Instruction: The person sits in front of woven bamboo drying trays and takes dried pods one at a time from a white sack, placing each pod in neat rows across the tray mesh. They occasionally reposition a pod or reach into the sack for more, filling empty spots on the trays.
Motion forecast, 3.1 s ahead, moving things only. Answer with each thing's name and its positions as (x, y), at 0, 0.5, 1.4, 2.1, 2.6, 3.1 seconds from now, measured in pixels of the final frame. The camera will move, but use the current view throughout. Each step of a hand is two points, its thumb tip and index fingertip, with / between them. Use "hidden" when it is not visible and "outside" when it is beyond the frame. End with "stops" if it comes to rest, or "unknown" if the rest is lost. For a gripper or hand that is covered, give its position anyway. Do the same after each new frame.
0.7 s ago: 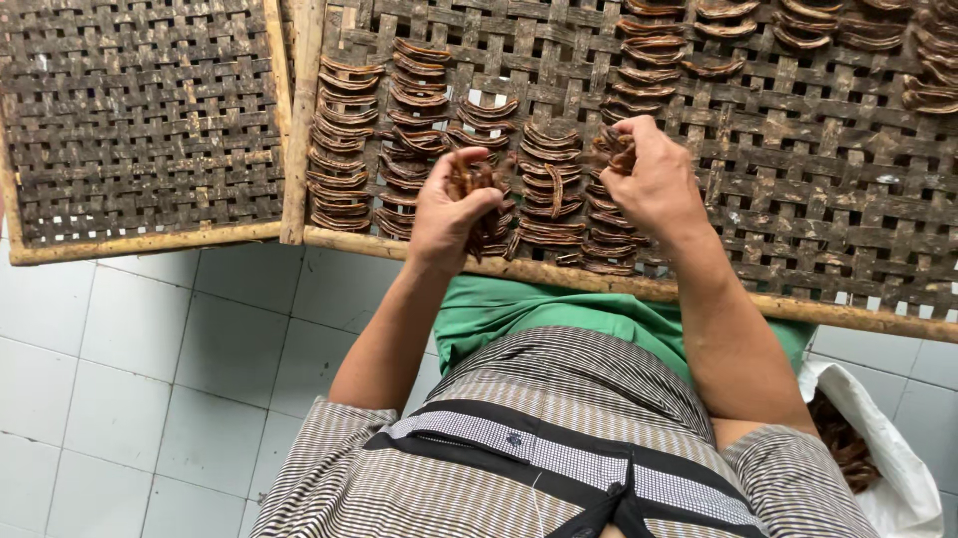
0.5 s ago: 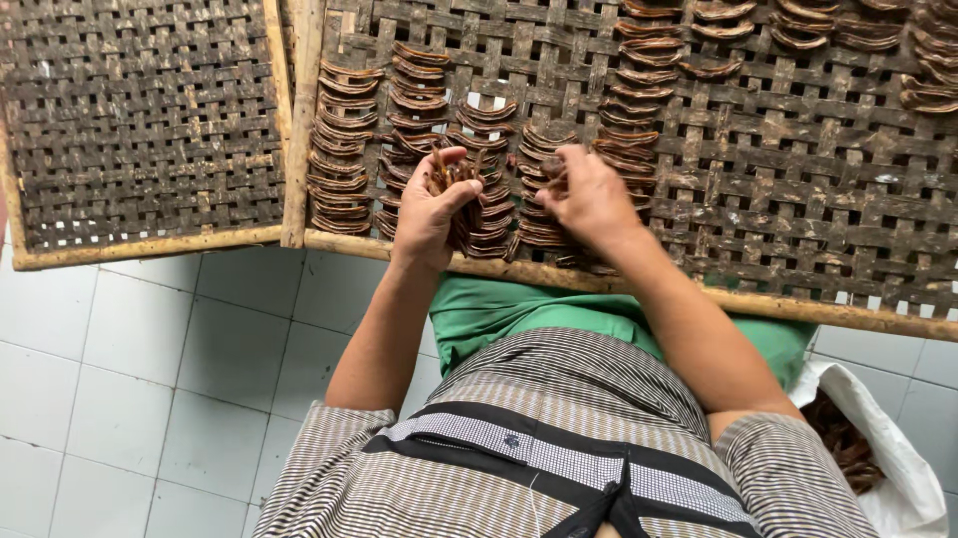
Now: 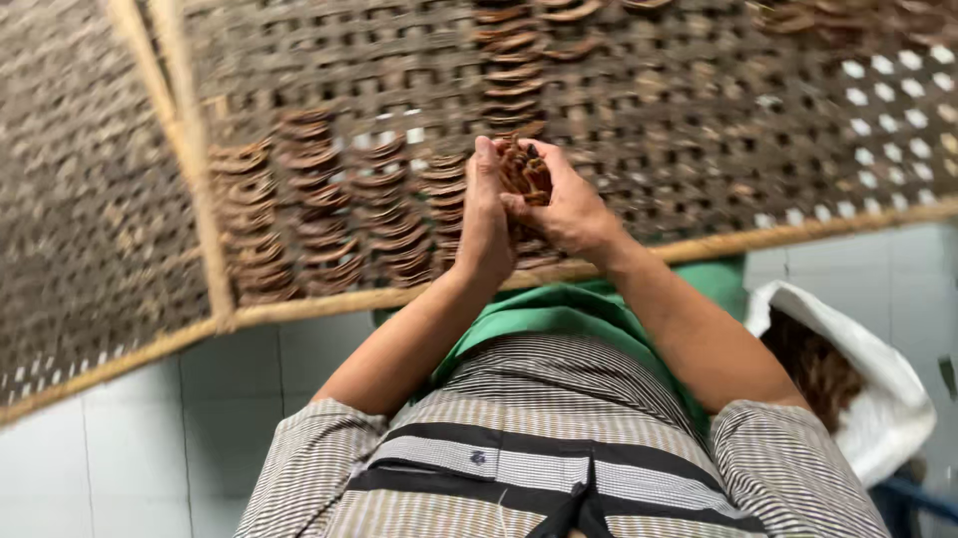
bunch of dried brown pods: (522, 172) (865, 370) hidden hidden hidden hidden
left hand: (474, 148)/(506, 143) (854, 346)/(804, 302) (419, 195)/(395, 163) (582, 217)/(562, 140) (242, 134)/(256, 125) (261, 132)/(264, 140)
right hand: (509, 195)/(519, 147) (833, 394)/(832, 345) (807, 439)/(846, 396) (547, 140)/(464, 166) (634, 143)/(587, 151) (637, 159)/(600, 164)

